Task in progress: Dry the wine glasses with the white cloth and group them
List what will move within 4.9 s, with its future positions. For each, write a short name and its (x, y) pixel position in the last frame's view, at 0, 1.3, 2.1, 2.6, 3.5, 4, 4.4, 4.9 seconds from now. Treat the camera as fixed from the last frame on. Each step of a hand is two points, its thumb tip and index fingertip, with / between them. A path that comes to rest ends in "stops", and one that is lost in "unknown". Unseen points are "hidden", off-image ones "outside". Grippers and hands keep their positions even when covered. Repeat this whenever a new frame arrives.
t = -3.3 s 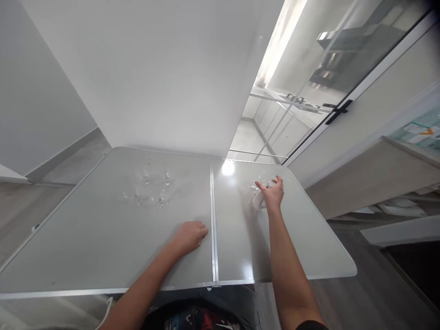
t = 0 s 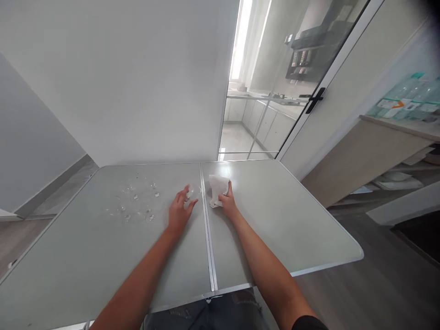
white cloth: (218, 190) (206, 197) (210, 194) (212, 194) (207, 197) (208, 195) (212, 195) (216, 190)
clear wine glass: (190, 193) (202, 200) (205, 200) (207, 200) (205, 200) (204, 199) (207, 200) (209, 198)
left hand: (194, 199)/(187, 186) (205, 208)/(200, 195) stops
right hand: (219, 197)/(216, 186) (214, 199)/(206, 188) (214, 194)/(210, 182) (215, 194)/(210, 191) (213, 194)/(206, 189) (213, 193)/(206, 188) (214, 194)/(208, 193) (224, 186)/(222, 181)

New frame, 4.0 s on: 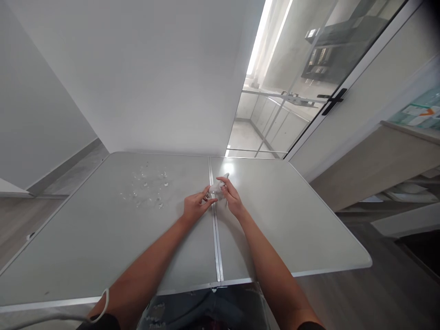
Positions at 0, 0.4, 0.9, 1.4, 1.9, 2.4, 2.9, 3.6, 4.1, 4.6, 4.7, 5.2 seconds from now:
white cloth: (219, 189) (223, 189) (227, 184) (221, 196) (205, 189) (216, 189) (202, 182) (218, 204) (212, 197) (212, 200) (211, 200) (220, 206)
left hand: (215, 201)/(211, 187) (217, 203)/(213, 188) (216, 202)/(212, 187) (213, 199)/(214, 204) (214, 199)/(211, 206) (216, 205)/(214, 209) (211, 197)/(208, 204) (206, 208)/(211, 202) (212, 202)/(209, 205) (214, 201)/(216, 199) (215, 205)/(215, 201) (214, 214)/(209, 215)
right hand: (224, 187)/(217, 181) (226, 188)/(219, 186) (236, 181)/(233, 176) (228, 182)/(212, 187) (214, 197)/(209, 193) (229, 182)/(218, 188) (216, 196)/(207, 186) (221, 186)/(225, 195) (220, 186)/(218, 184) (215, 192)/(217, 182) (216, 188)/(219, 183) (224, 192)/(219, 194)

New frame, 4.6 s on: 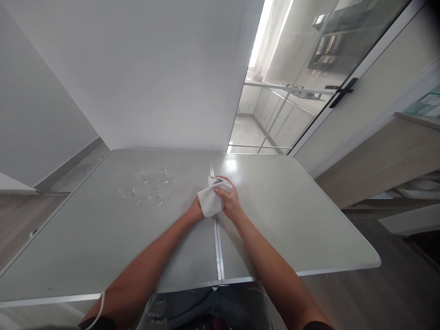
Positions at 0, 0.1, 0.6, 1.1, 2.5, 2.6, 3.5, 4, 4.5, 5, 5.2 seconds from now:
white cloth: (212, 198) (211, 197) (220, 204) (231, 181) (210, 198) (210, 197) (209, 194) (211, 193) (213, 202) (212, 203) (210, 194)
clear wine glass: (215, 191) (215, 192) (216, 197) (221, 191) (201, 188) stops
left hand: (215, 198)/(217, 196) (215, 203)/(215, 198) (214, 212)/(209, 213) (218, 202)/(218, 206) (202, 191)/(203, 181) (204, 191)/(202, 181) (204, 190)/(199, 180) (205, 189)/(199, 180) (201, 191)/(203, 181) (197, 191)/(204, 181) (204, 189)/(200, 180)
right hand: (215, 189)/(217, 180) (216, 186)/(220, 180) (223, 190)/(219, 191) (238, 175)/(236, 175) (208, 196)/(209, 200) (205, 199)/(207, 200) (208, 199)/(210, 198) (209, 198)/(210, 196) (209, 199)/(209, 202) (209, 195)/(206, 203) (206, 197)/(209, 198)

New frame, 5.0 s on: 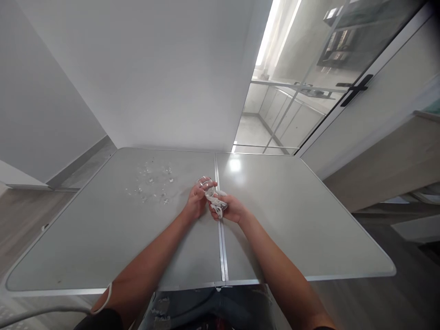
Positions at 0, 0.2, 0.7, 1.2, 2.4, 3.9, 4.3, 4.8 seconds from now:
white cloth: (217, 203) (215, 194) (216, 200) (219, 199) (226, 186) (222, 189) (224, 189) (221, 194)
left hand: (202, 190)/(209, 180) (209, 188)/(205, 178) (206, 188)/(208, 180) (205, 189)/(209, 180) (214, 189)/(202, 184) stops
right hand: (214, 194)/(211, 203) (211, 196)/(214, 197) (213, 194)/(212, 199) (215, 190)/(212, 197) (227, 183)/(227, 182) (226, 181)/(221, 184) (225, 182)/(221, 185) (218, 194)/(215, 186)

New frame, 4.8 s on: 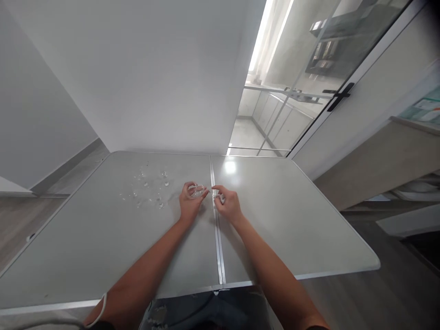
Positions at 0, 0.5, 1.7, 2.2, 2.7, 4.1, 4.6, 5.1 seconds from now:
white cloth: (218, 197) (214, 197) (249, 187) (192, 190) (196, 195) (217, 194) (212, 188) (219, 194)
clear wine glass: (199, 191) (205, 193) (249, 178) stops
clear wine glass: (159, 198) (159, 198) (159, 198) (159, 198) (192, 178) (196, 187) (197, 186) (202, 190)
left hand: (209, 191)/(197, 186) (214, 197)/(206, 187) (206, 189)/(206, 204) (198, 185)/(202, 198) unknown
right hand: (215, 197)/(211, 189) (214, 197)/(213, 197) (248, 184)/(251, 183) (190, 187)/(188, 179) (189, 186)/(192, 188) (219, 188)/(212, 186) (216, 193)/(210, 183) (223, 193)/(220, 199)

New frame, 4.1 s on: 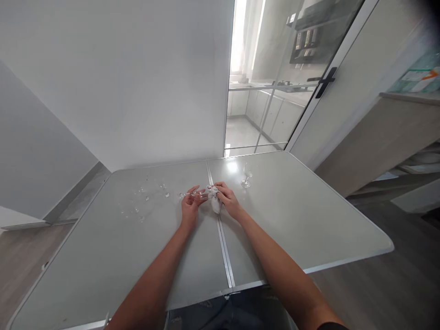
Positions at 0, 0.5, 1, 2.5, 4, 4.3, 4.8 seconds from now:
white cloth: (215, 199) (210, 193) (217, 198) (204, 196) (218, 191) (220, 189) (224, 187)
clear wine glass: (196, 194) (197, 193) (202, 196) (191, 194) (204, 193) (207, 193) (214, 197)
left hand: (198, 194)/(198, 187) (200, 195)/(199, 188) (204, 200)/(204, 190) (194, 193)/(195, 195) (201, 196)/(201, 191) (207, 201)/(205, 192) (214, 204)/(217, 199)
right hand: (217, 193)/(210, 191) (214, 197)/(207, 189) (220, 197)/(219, 203) (210, 204)/(203, 198) (221, 188)/(222, 189) (225, 184)/(227, 187) (230, 180)/(229, 184)

